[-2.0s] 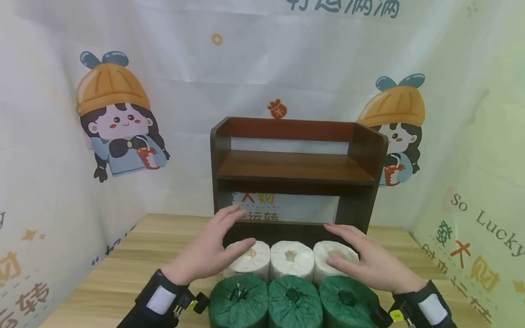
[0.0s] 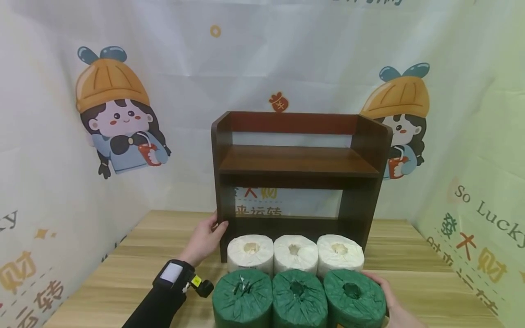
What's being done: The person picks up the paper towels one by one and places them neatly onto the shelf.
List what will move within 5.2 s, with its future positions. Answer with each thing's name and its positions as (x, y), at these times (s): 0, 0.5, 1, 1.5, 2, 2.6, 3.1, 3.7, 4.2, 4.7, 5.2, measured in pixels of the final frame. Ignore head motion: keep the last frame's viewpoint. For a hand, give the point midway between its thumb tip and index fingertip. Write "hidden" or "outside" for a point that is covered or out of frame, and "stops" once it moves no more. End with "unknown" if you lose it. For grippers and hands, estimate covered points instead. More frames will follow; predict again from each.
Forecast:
green-wrapped paper roll: (354, 302) (356, 303) (356, 305) (361, 304) (368, 302) (372, 279) (366, 233) (359, 176) (352, 152) (349, 151) (348, 147)
right hand: (350, 286) (346, 287) (347, 287) (353, 283) (361, 276) (367, 253) (363, 212) (357, 162) (350, 139) (349, 139) (346, 145)

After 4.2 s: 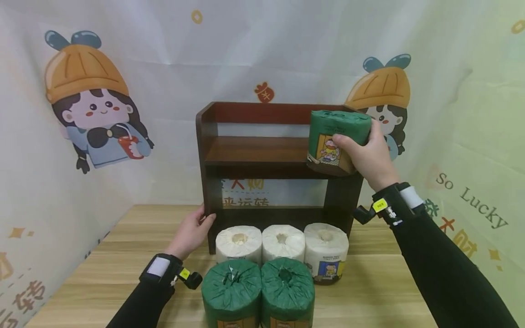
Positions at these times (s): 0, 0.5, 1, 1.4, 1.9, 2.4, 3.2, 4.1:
green-wrapped paper roll: (337, 143) (334, 142) (334, 138) (333, 135) (333, 132) stops
right hand: (336, 130) (334, 130) (332, 136) (331, 138) (332, 138) (331, 143) (318, 180) (295, 262)

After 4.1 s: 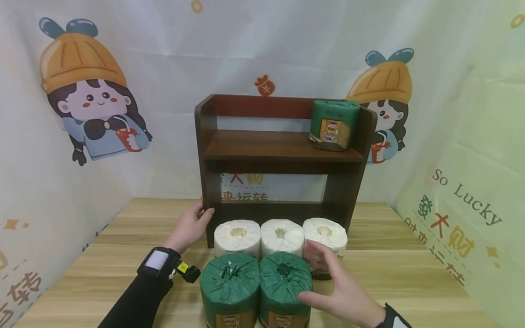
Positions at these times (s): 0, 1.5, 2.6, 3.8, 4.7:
green-wrapped paper roll: (285, 292) (286, 291) (290, 295) (299, 284) (300, 236)
right hand: (294, 257) (283, 277) (285, 279) (292, 266) (294, 225)

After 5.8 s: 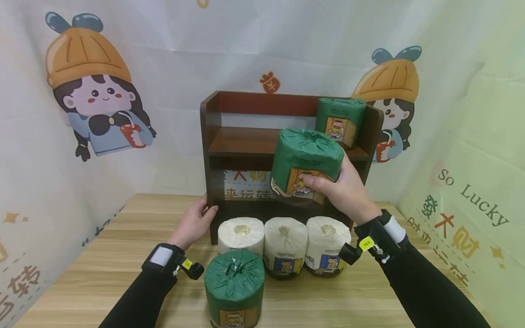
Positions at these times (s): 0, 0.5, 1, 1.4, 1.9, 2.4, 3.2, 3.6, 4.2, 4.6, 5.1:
green-wrapped paper roll: (306, 166) (304, 141) (300, 132) (297, 127) (298, 122) stops
right hand: (301, 161) (299, 136) (301, 130) (299, 130) (301, 130) (300, 138) (296, 170) (284, 199) (253, 247) (243, 264) (241, 272)

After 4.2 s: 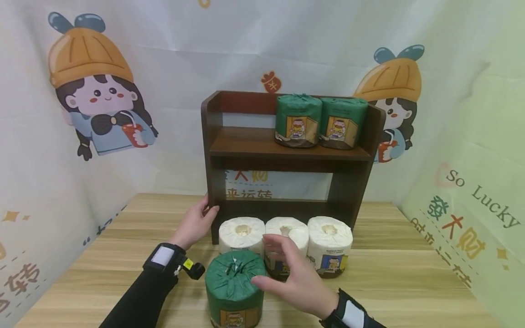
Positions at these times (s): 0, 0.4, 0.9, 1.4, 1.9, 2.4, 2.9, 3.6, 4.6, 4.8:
green-wrapped paper roll: (235, 291) (235, 291) (235, 290) (236, 291) (237, 291) (237, 291) (240, 293) (241, 290) (245, 254) (246, 237)
right hand: (254, 247) (244, 264) (241, 272) (240, 275) (240, 278) (240, 279) (243, 278) (244, 276) (249, 240) (251, 225)

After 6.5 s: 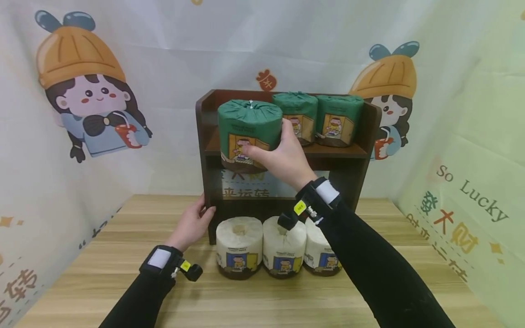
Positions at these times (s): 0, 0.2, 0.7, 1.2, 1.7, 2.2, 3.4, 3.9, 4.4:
green-wrapped paper roll: (249, 136) (249, 134) (247, 128) (246, 124) (243, 121) stops
left hand: (213, 195) (213, 195) (213, 195) (213, 195) (213, 195) (213, 196) (234, 206) (234, 216) (230, 226)
right hand: (253, 135) (254, 133) (254, 128) (249, 139) (251, 138) (253, 142) (321, 159) (346, 174) (341, 183)

